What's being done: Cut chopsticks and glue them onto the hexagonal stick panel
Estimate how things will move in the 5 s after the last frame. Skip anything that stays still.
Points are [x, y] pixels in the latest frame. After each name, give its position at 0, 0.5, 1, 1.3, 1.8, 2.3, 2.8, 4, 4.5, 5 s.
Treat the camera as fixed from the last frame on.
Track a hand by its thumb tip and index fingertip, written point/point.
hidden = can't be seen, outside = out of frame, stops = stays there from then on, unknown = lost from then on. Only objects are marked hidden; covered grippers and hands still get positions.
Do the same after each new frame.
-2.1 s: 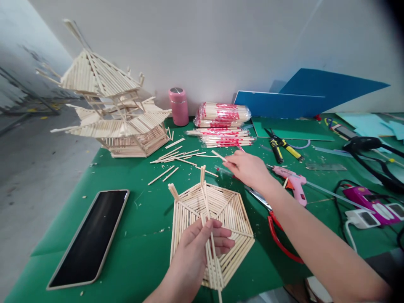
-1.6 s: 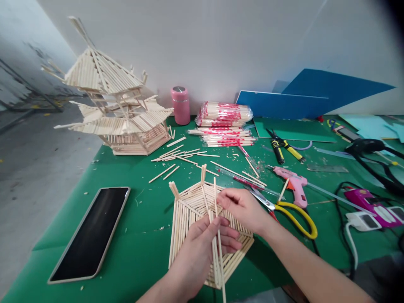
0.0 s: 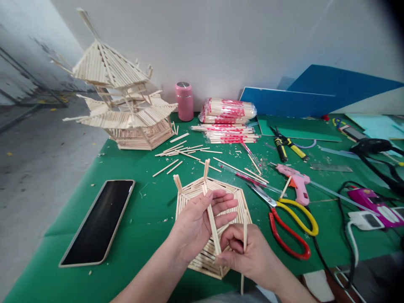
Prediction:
bunch of short cut sticks: [212, 221] [211, 217] [213, 215] [216, 213] [221, 217] [222, 216] [217, 219] [215, 213] [217, 209] [217, 207]
long wooden chopstick: [244, 251] [253, 238] [250, 237] [245, 231] [247, 231] [248, 229] [260, 223] [227, 226] [229, 228] [232, 232]
left hand: [214, 192]/[225, 193] [213, 192]/[226, 194] [219, 192]/[229, 194] [222, 192]/[230, 194] [225, 196]/[233, 198] [226, 196]/[234, 197] [221, 196]/[230, 200] [214, 194]/[221, 193] stops
right hand: [214, 263]/[225, 257] [237, 218]/[236, 236] [221, 221]/[221, 229] [216, 220]/[221, 225] [218, 213]/[225, 221] [219, 210]/[224, 219] [245, 201]/[237, 212] [223, 220]/[224, 228] [227, 219]/[226, 229] [230, 214]/[225, 223]

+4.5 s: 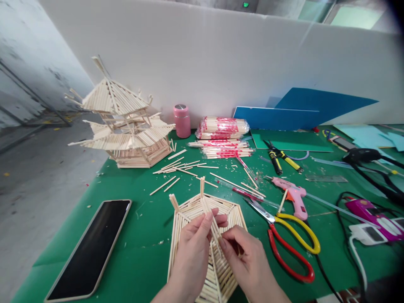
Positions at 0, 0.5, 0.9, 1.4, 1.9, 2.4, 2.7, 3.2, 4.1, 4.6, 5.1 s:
bunch of short cut sticks: [213, 229] [213, 226] [212, 224] [210, 226] [211, 227] [208, 235] [215, 238] [214, 234] [225, 246] [214, 228] [212, 227]
long wooden chopstick: [226, 250] [229, 254] [232, 264] [231, 269] [233, 270] [290, 211] [248, 262] [232, 260] [236, 266] [235, 253] [238, 252]
left hand: [212, 214]/[219, 212] [212, 211]/[217, 211] [213, 212]/[217, 210] [212, 214]/[216, 213] [214, 216]/[220, 218] [209, 216]/[216, 218] [214, 217]/[223, 219] [215, 220]/[222, 222] [239, 235]/[247, 241] [216, 214]/[220, 213] [213, 216]/[217, 213]
right hand: [224, 239]/[223, 251] [227, 234]/[222, 244] [216, 240]/[226, 257] [213, 245]/[227, 261] [215, 247]/[226, 259] [260, 225]/[257, 224] [240, 253]/[229, 242] [247, 256]/[234, 236] [219, 225]/[232, 244] [233, 211]/[229, 220] [222, 246]/[224, 261]

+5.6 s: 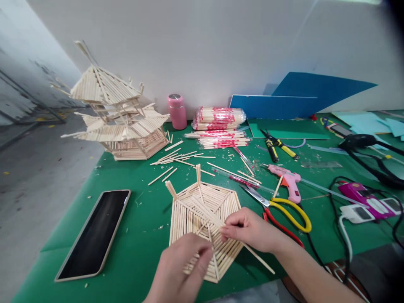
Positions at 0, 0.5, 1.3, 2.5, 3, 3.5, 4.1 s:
bunch of short cut sticks: [207, 213] [211, 217] [217, 225] [220, 210] stops
long wooden chopstick: [237, 237] [231, 221] [223, 199] [218, 193] stops
right hand: [221, 233]/[223, 247] [221, 259]/[232, 264] [220, 203]/[221, 219] [227, 241]/[230, 237] [228, 244]/[221, 238] [227, 246]/[221, 241] [238, 195]/[231, 194]

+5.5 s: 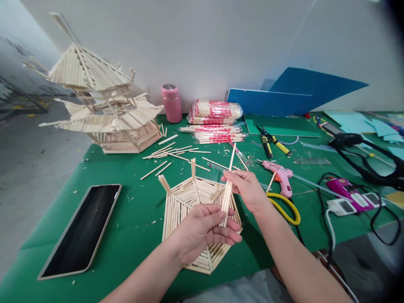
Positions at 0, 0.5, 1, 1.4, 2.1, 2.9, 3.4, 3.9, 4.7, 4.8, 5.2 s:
bunch of short cut sticks: [226, 200] [229, 205] [229, 206] [229, 208] [226, 203] [227, 201] [226, 200] [218, 212] [207, 206] [207, 206] [203, 215]
long wooden chopstick: [229, 183] [230, 188] [230, 188] [229, 189] [228, 184] [229, 182] [229, 180] [220, 190] [209, 199] [209, 198] [205, 199]
left hand: [227, 212]/[235, 215] [235, 236]/[241, 218] [235, 237]/[240, 218] [234, 236]/[238, 219] [230, 237]/[233, 219] [225, 226]/[231, 225] [225, 224]/[231, 224] [226, 200]/[232, 207] [211, 204]/[217, 211] stops
right hand: [226, 173]/[221, 180] [225, 171]/[222, 182] [224, 171]/[222, 182] [225, 173]/[223, 182] [224, 172]/[222, 180] [224, 172]/[222, 180] [224, 172]/[222, 181] [216, 187]/[216, 202] [274, 206]/[272, 199] [277, 208]/[275, 201] [284, 212]/[279, 202]

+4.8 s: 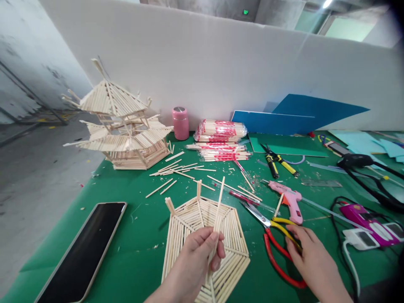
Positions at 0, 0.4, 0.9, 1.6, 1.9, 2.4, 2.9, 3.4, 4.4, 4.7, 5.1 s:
bunch of short cut sticks: [215, 233] [210, 243] [213, 245] [229, 252] [228, 251] [223, 246] [201, 242] [212, 242] [219, 242] [219, 241] [221, 239]
long wooden chopstick: [216, 223] [212, 224] [215, 225] [235, 230] [234, 234] [228, 233] [205, 221] [217, 229] [224, 228] [226, 227] [227, 225]
red and yellow scissors: [273, 229] [286, 232] [286, 213] [254, 225] [251, 225] [245, 226] [262, 245] [255, 250] [259, 253] stops
clear and red chopstick wrapper: [240, 197] [247, 194] [248, 185] [248, 190] stops
left hand: [219, 232]/[225, 240] [217, 230]/[223, 240] [219, 231]/[225, 241] [238, 246]/[239, 273] [236, 245]/[235, 269] [231, 242]/[232, 265] [209, 229]/[215, 239] [221, 237]/[223, 255] [230, 240]/[232, 254] stops
right hand: [289, 237]/[286, 228] [297, 243]/[290, 230] [284, 223]/[276, 218] [228, 236]/[240, 226] [225, 235]/[238, 226] [224, 233]/[235, 226] [258, 261]/[260, 240] [253, 265]/[253, 248] [261, 271]/[248, 252] stops

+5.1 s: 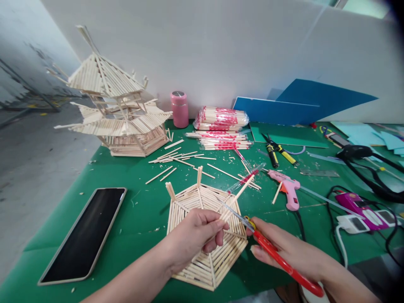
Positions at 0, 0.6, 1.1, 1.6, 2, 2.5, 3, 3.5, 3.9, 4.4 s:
bunch of short cut sticks: [220, 221] [221, 220] [223, 225] [223, 225] [219, 221] [225, 204] [220, 197] [215, 190] [210, 184] [218, 211]
long wooden chopstick: [227, 209] [228, 208] [232, 214] [232, 215] [230, 212] [232, 200] [236, 201] [236, 200] [215, 177] [225, 202]
red and yellow scissors: [257, 234] [257, 234] [259, 243] [257, 245] [255, 240] [256, 231] [259, 233] [259, 232] [258, 225] [270, 205]
left hand: [230, 221]/[230, 234] [230, 221]/[230, 233] [234, 227]/[225, 250] [232, 228]/[221, 251] [223, 221]/[217, 243] [213, 216]/[222, 207] [217, 217]/[228, 203] [217, 217]/[227, 201] [212, 194]/[217, 200] [224, 214]/[223, 229]
right hand: [256, 250]/[246, 234] [253, 249]/[246, 236] [250, 249]/[255, 253] [249, 253]/[252, 255] [249, 253]/[242, 245] [249, 246]/[238, 224] [248, 250]/[242, 229] [250, 239]/[248, 240] [250, 237]/[246, 219] [277, 214]/[278, 201]

